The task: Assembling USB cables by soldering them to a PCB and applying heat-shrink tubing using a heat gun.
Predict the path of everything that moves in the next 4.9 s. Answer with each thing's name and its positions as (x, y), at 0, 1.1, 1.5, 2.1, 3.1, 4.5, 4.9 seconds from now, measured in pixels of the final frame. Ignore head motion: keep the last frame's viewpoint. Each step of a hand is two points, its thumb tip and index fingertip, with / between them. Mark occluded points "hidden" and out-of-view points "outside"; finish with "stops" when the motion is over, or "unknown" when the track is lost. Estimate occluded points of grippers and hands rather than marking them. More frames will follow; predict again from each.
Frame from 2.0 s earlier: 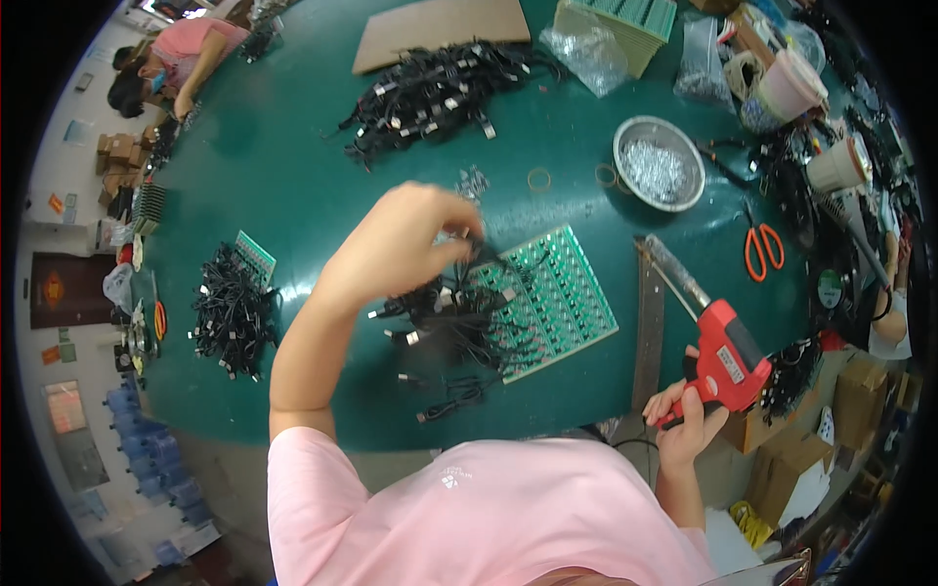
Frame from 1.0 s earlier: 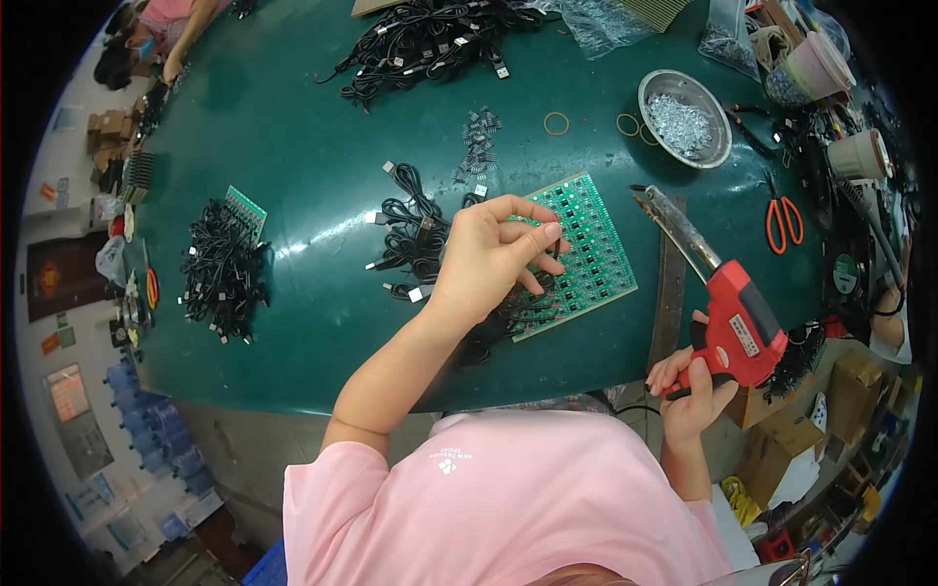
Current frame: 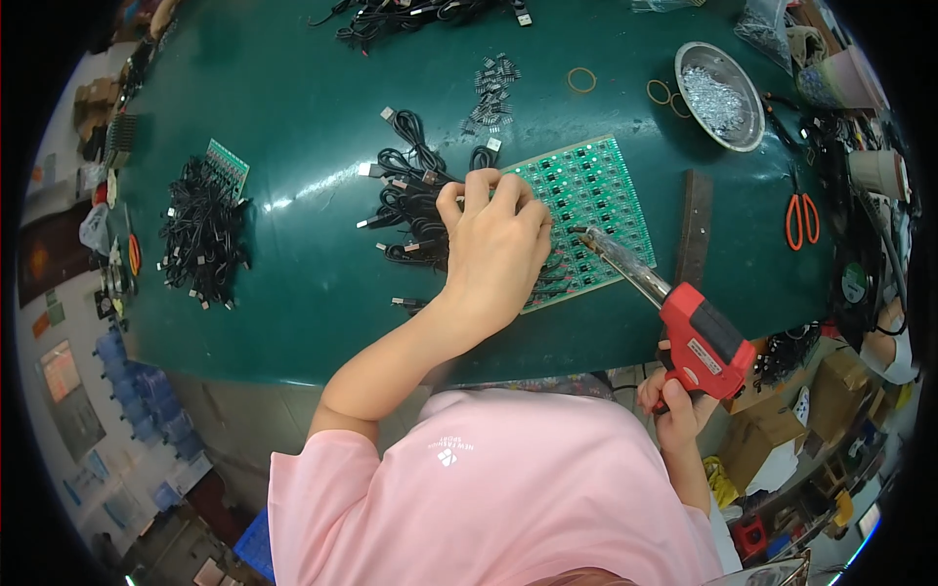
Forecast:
left hand: (541, 226)/(539, 222) (545, 234)/(541, 230) (539, 234)/(539, 228) (536, 238)/(546, 225) (535, 238)/(548, 229) (533, 245)/(551, 238) (533, 246)/(550, 239)
right hand: (665, 384)/(668, 339) (677, 375)/(681, 334) (685, 368)/(684, 328) (681, 381)/(693, 341) (681, 375)/(693, 338) (673, 381)/(673, 340) (653, 384)/(661, 348)

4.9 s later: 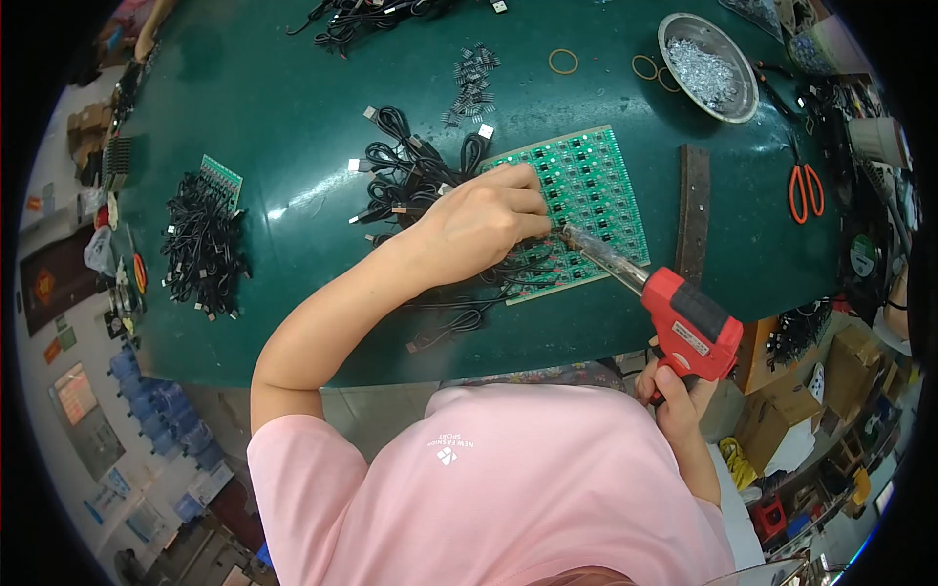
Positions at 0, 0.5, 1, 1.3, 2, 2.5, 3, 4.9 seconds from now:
red soldering gun: (687, 324) (762, 302) (800, 257) (733, 325) (702, 333) (774, 290) (817, 207) (722, 169)
left hand: (523, 234)/(540, 226) (520, 231)/(539, 224) (516, 247)/(536, 234) (515, 252)/(537, 229) (516, 258)/(536, 238) (515, 256)/(534, 232) (517, 29)/(522, 17) (599, 278)/(596, 247)
right hand: (657, 370)/(663, 332) (715, 342)/(739, 289) (756, 291)/(768, 246) (695, 371)/(696, 316) (670, 380)/(670, 341) (738, 328)/(751, 280) (782, 234)/(780, 226) (611, 252)/(653, 172)

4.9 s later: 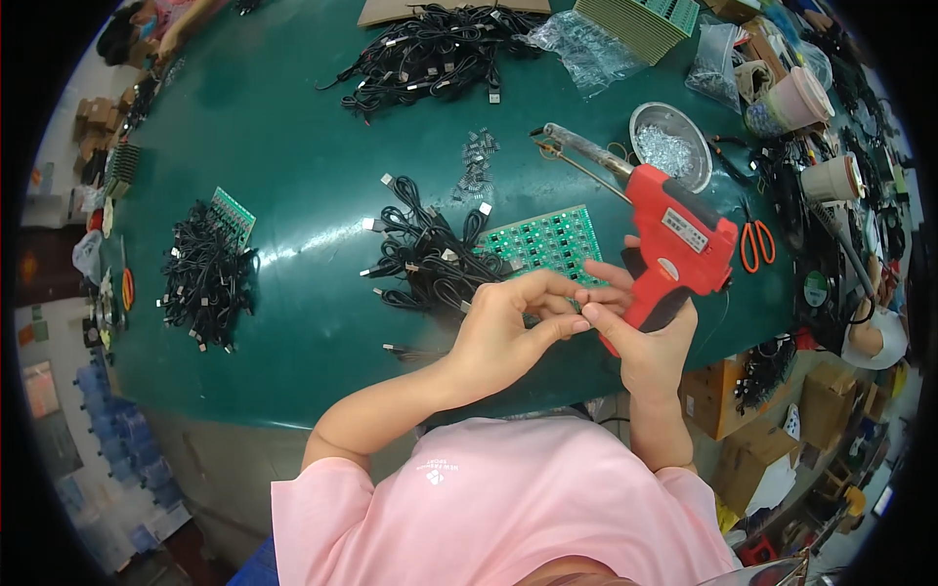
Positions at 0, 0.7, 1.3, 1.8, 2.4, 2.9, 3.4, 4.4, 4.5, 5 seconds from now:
red soldering gun: (677, 234) (679, 238) (648, 255) (682, 266) (691, 335) (672, 350) (676, 344) (650, 339) stops
coiled black USB cable: (457, 287) (461, 289) (458, 292) (447, 279) (436, 267) stops
left hand: (580, 327)/(577, 303) (577, 324)/(583, 315) (555, 320)/(556, 311) (483, 290)/(488, 289) (511, 278)/(515, 268) (515, 273)/(517, 266) stops
right hand: (591, 304)/(624, 241) (601, 308)/(635, 249) (580, 314)/(608, 267) (639, 305)/(635, 299) (668, 373)/(681, 335) (648, 389)/(639, 357) (655, 379)/(652, 349) (628, 376)/(620, 354) stops

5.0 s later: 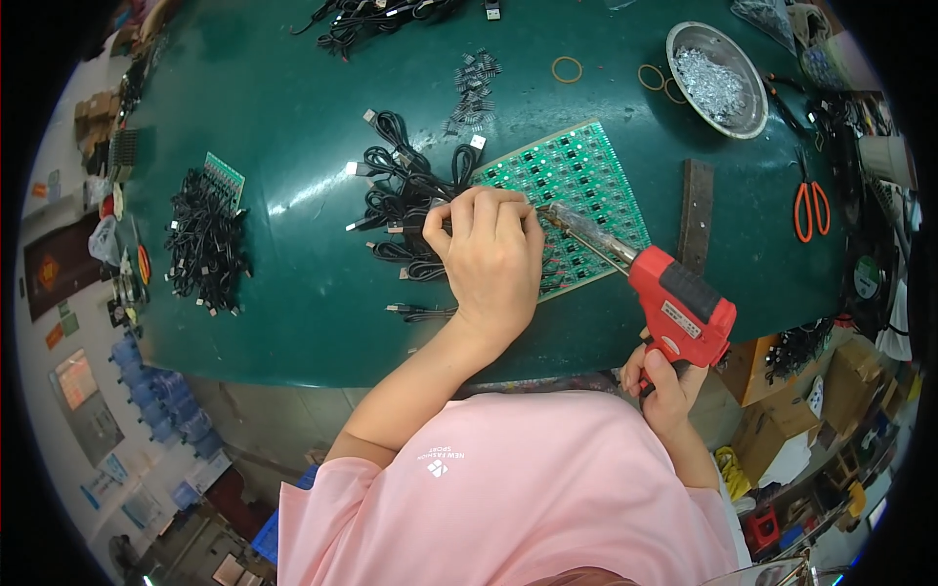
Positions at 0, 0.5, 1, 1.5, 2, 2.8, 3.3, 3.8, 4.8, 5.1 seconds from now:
red soldering gun: (677, 306) (689, 309) (697, 311) (699, 332) (691, 340) (696, 340) (684, 341) (691, 342) (694, 209) (699, 204)
green circuit board panel: (564, 215) (564, 215) (562, 215) (560, 227) (560, 234) (555, 244) stops
left hand: (528, 214)/(524, 212) (527, 218)/(525, 211) (522, 219)/(532, 212) (520, 232)/(526, 222) (524, 246)/(532, 235) stops
right hand: (650, 349)/(646, 324) (663, 352)/(661, 311) (667, 354)/(670, 312) (666, 371)/(661, 331) (659, 382)/(655, 342) (660, 382)/(659, 343) (654, 381)/(658, 345) (659, 382)/(666, 339) (661, 233)/(645, 198) (667, 230)/(653, 193)

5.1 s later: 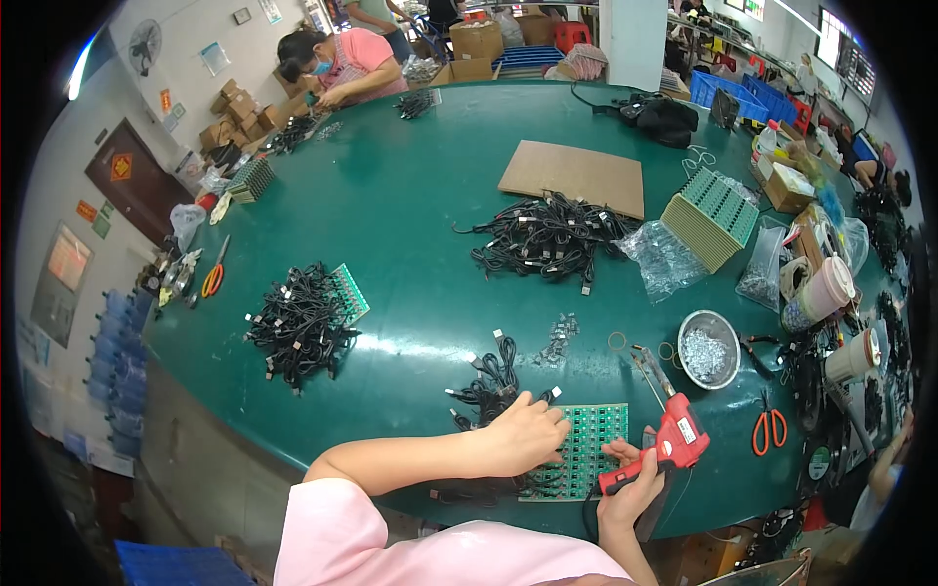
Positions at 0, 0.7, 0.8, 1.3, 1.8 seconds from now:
left hand: (555, 458)/(549, 435) (536, 508)/(542, 506) (551, 443)/(558, 431) (531, 443)/(553, 422) (501, 476)/(526, 412)

